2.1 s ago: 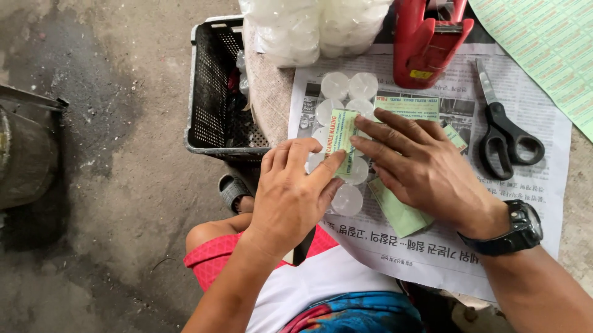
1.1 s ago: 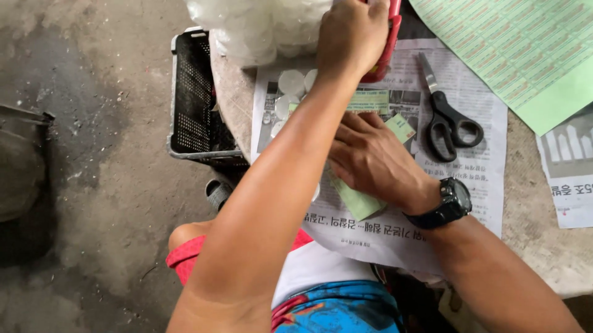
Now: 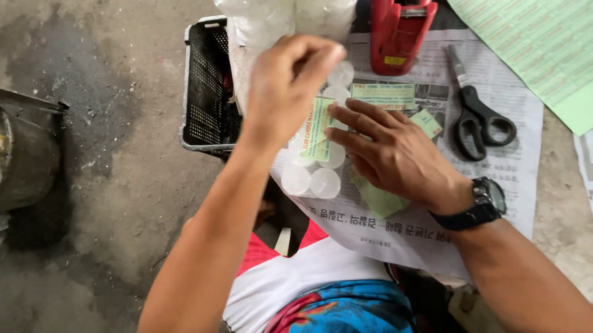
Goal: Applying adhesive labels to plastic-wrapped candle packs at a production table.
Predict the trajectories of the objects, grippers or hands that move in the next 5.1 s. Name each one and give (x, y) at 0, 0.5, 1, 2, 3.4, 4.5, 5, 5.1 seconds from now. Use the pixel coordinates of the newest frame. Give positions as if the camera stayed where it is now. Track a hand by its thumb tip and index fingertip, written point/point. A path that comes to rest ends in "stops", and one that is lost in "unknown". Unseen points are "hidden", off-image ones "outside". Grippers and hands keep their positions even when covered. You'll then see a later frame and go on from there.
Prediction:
green printed candle label: (318, 130) (311, 132) (314, 131) (317, 131) (323, 154) (320, 126) (320, 131) (320, 131)
strip of clear tape: (361, 65) (310, 99) (322, 102) (324, 100) hidden hidden hidden hidden
strip of clear tape: hidden hidden hidden hidden hidden (412, 28) (362, 90) (352, 102)
left hand: (340, 53)/(344, 60) (297, 96)/(314, 102) (308, 98)/(326, 104) (320, 95)/(325, 99) (363, 57)/(360, 39) (414, 32)/(411, 51) (311, 130)/(314, 131) (299, 152)/(302, 141)

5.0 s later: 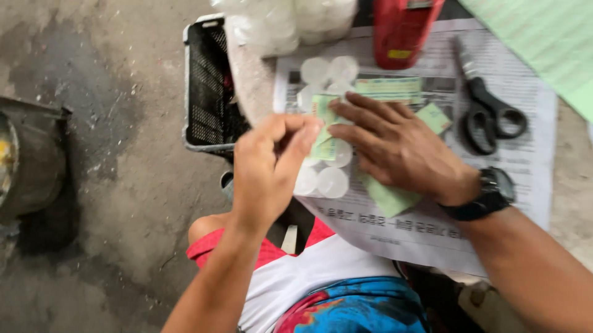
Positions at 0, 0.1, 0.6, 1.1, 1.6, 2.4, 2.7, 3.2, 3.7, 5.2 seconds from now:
strip of clear tape: (365, 84) (356, 97) (307, 161) (315, 161) (316, 161) (315, 155) hidden hidden hidden hidden
left hand: (314, 128)/(317, 128) (303, 150)/(305, 138) (302, 166)/(304, 148) (309, 170)/(308, 154) (309, 170)/(308, 155) (326, 183)/(317, 159) (308, 171)/(312, 165) (311, 177)/(311, 172) (326, 209)/(317, 157) outside/(400, 28)
right hand: (361, 153)/(332, 127) (360, 150)/(329, 133) (355, 155)/(325, 139) (355, 145)/(325, 131) (348, 150)/(318, 142) (343, 151)/(314, 141) (342, 153)/(315, 142) (344, 153)/(316, 143) (340, 181)/(322, 170) (417, 81)/(399, 69)

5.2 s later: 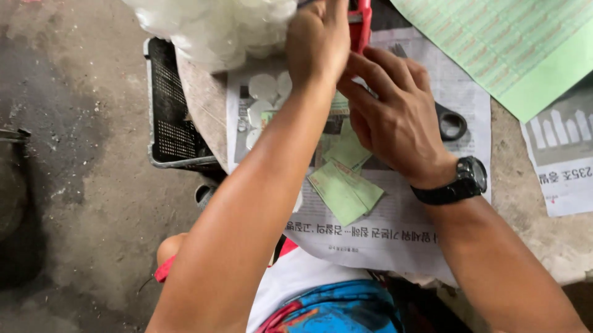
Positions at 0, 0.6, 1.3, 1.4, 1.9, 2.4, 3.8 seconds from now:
strip of clear tape: hidden hidden (323, 106) (314, 120) (286, 131) (281, 134) hidden
left hand: outside/(338, 42) (364, 19)/(367, 44) (308, 105)/(301, 113) (308, 124)/(298, 127) (272, 133)/(269, 136) (266, 131)/(253, 117) (244, 180)/(231, 140)
right hand: (356, 93)/(338, 82) (360, 89)/(347, 77) (334, 106)/(340, 92) (319, 121)/(327, 113) (299, 133)/(305, 136) (298, 134)/(311, 139) (309, 166)/(292, 126)

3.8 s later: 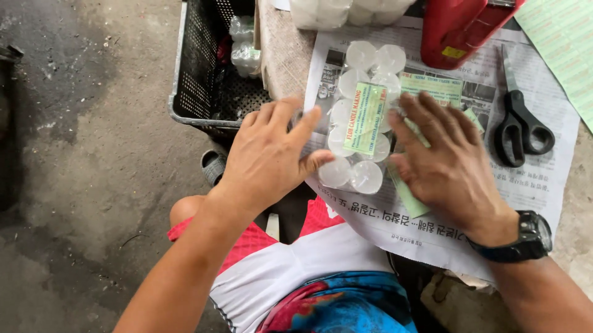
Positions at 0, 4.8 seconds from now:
left hand: (334, 155)/(319, 110) (177, 101)/(179, 109)

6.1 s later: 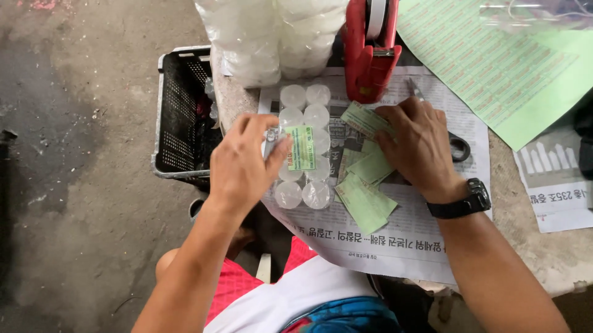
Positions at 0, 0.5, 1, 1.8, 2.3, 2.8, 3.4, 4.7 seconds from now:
green printed candle label: (367, 122) (375, 112) (315, 147) (266, 128) (298, 151) stops
left hand: (290, 141)/(277, 127) (327, 180)/(311, 136) (307, 134)/(302, 133) (256, 126)/(240, 104) (294, 148)/(286, 133) (293, 150)/(288, 133) (290, 150)/(286, 132) (280, 148)/(279, 130)
right hand: (379, 132)/(380, 114) (396, 119)/(397, 115) (352, 157)/(349, 146) (325, 200)/(310, 180) (328, 189)/(315, 164) (323, 194)/(310, 165) (319, 198)/(303, 162) (310, 198)/(297, 158)

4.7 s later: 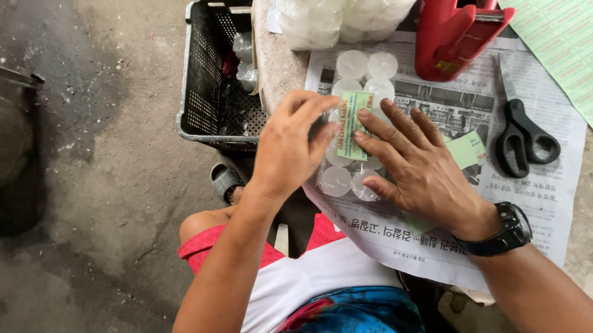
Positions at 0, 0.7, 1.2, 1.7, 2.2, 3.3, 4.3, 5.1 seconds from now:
strip of clear tape: hidden hidden hidden hidden (476, 30) (458, 52) (363, 96) (360, 92)
left hand: (337, 122)/(338, 100) (440, 73)/(434, 52) outside/(480, 43) (517, 6)/(501, 37) (472, 37)/(459, 54) (455, 58)/(441, 69) (352, 96)/(364, 104) (350, 91)/(359, 92)
right hand: (365, 183)/(354, 135) (363, 180)/(363, 143) (377, 174)/(362, 136) (368, 186)/(362, 134) (380, 176)/(364, 146) (367, 181)/(369, 146) (365, 183)/(357, 135) (368, 183)/(357, 135)

